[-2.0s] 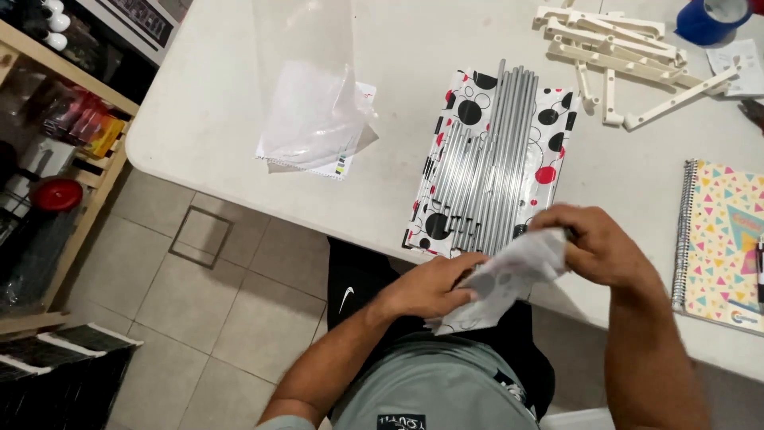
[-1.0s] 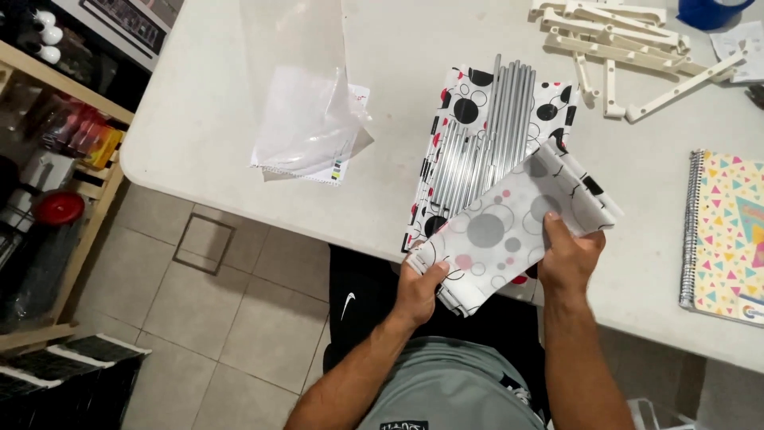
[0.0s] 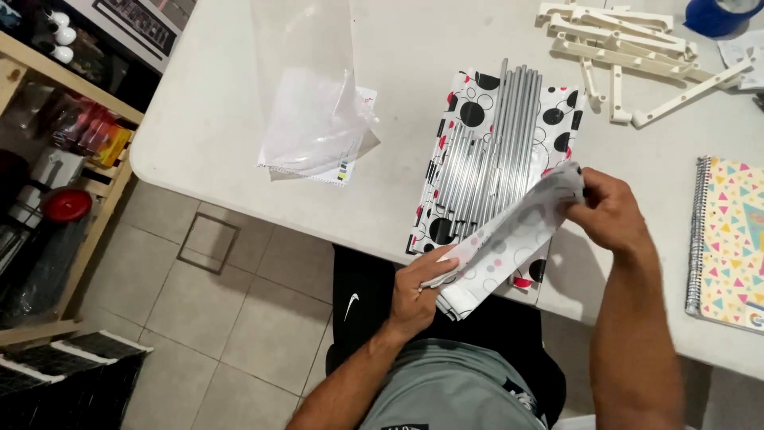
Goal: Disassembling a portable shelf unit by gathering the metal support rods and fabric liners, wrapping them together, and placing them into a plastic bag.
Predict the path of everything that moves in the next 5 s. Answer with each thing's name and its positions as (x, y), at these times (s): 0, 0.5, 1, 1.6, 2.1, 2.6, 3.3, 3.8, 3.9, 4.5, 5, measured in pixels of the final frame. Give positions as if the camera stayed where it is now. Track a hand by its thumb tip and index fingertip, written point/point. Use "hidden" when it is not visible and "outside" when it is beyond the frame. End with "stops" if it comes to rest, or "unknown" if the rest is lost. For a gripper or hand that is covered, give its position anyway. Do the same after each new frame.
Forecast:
folded white fabric liner with circles: (507, 242) (527, 284) (510, 262) (553, 242) (546, 237) (540, 213) (536, 202) (523, 202) (521, 201) hidden hidden
black and red dotted fabric liner: (497, 167) (497, 167) (497, 167) (497, 167) (497, 167) (497, 167) (501, 185) (510, 181) (510, 178) (512, 165) (511, 174)
bunch of silver metal rods: (494, 158) (494, 158) (494, 158) (494, 158) (494, 158) (494, 158) (499, 182) (500, 181) (498, 178) hidden hidden
left hand: (450, 276)/(456, 262) (421, 342)/(476, 286) (500, 295)/(510, 291) (511, 332)/(507, 249) (484, 279)/(486, 267) (481, 280)/(489, 266) (457, 190)/(438, 170) (489, 199)/(477, 158) (488, 199)/(477, 158) (526, 231)/(514, 182) (506, 250)/(512, 216)
right hand: (566, 212)/(557, 195) (566, 246)/(568, 248) (555, 205)/(554, 173) (543, 222)/(558, 203) (565, 205)/(561, 192) (536, 194)/(551, 182) (519, 189)/(557, 181) (511, 186)/(543, 169) (510, 180)/(544, 163) (490, 159)/(527, 165) (509, 156)/(526, 166)

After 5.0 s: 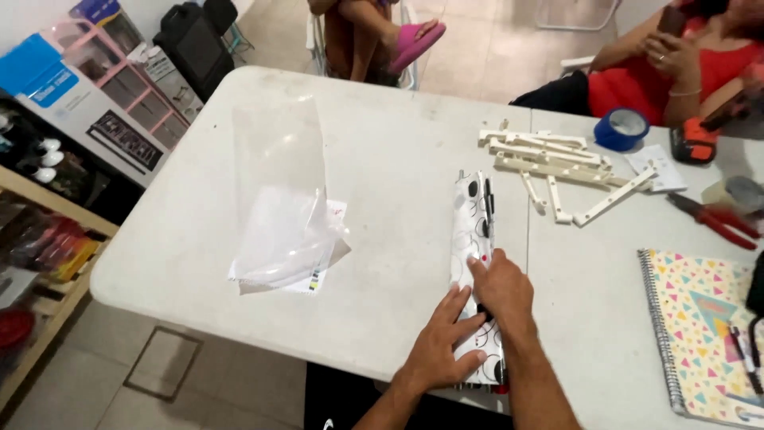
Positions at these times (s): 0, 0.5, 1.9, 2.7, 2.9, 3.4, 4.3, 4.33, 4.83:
black and red dotted fabric liner: (476, 277) (484, 276) (484, 274) (488, 273) (497, 274) (494, 293) (458, 288) (454, 287) (416, 286)
clear plastic bag: (284, 197) (284, 197) (284, 197) (284, 197) (282, 196) (335, 202) (398, 223) (397, 223) (379, 231)
left hand: (485, 355)/(485, 317) (480, 344)/(484, 312) (482, 340)/(490, 316) (311, 283)/(301, 272) (287, 261)/(282, 249) (376, 248)/(374, 213) (466, 325)/(481, 307) (467, 328)/(484, 310) (426, 299)/(433, 266)
right hand: (473, 258)/(491, 265) (475, 255)/(490, 266) (474, 257)/(492, 264) (485, 266)/(503, 270) (491, 269)/(504, 267) (520, 312)/(516, 290) (455, 285)/(458, 288) (447, 286)/(450, 289) (422, 306)/(429, 300)

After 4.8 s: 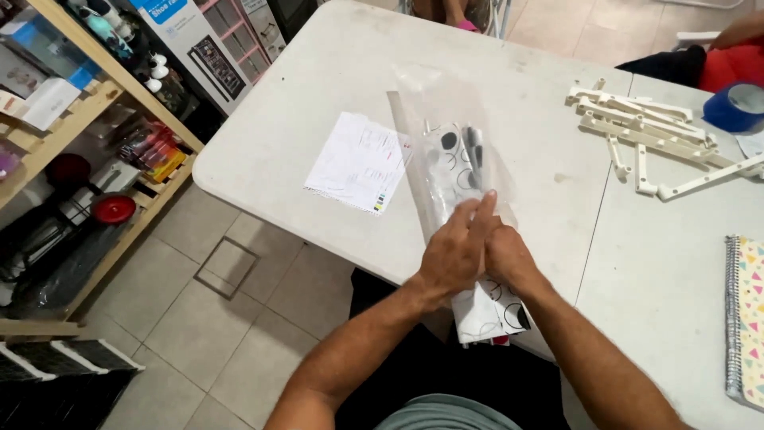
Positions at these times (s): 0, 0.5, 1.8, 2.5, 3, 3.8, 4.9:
folded white fabric liner with circles: hidden hidden (473, 201) (470, 200) (466, 178) (472, 167) (472, 167)
black and red dotted fabric liner: (473, 229) (473, 224) (465, 197) (460, 194) (459, 175) stops
bunch of silver metal rods: hidden hidden hidden (451, 199) (445, 186) (447, 179) (447, 179)
clear plastic bag: (454, 161) (472, 173) (477, 199) (469, 194) (463, 181) (462, 176) (460, 188)
left hand: (485, 234)/(500, 203) (472, 263)/(478, 265) (489, 293)/(492, 289) (447, 294)/(441, 273) (444, 286)/(439, 287) (437, 282)/(429, 270) (440, 277)/(439, 264)
right hand: (474, 250)/(481, 247) (469, 233)/(487, 208) (471, 201)/(487, 174) (494, 250)/(519, 229) (475, 263)/(512, 231) (519, 285)/(523, 281) (512, 287)/(516, 291)

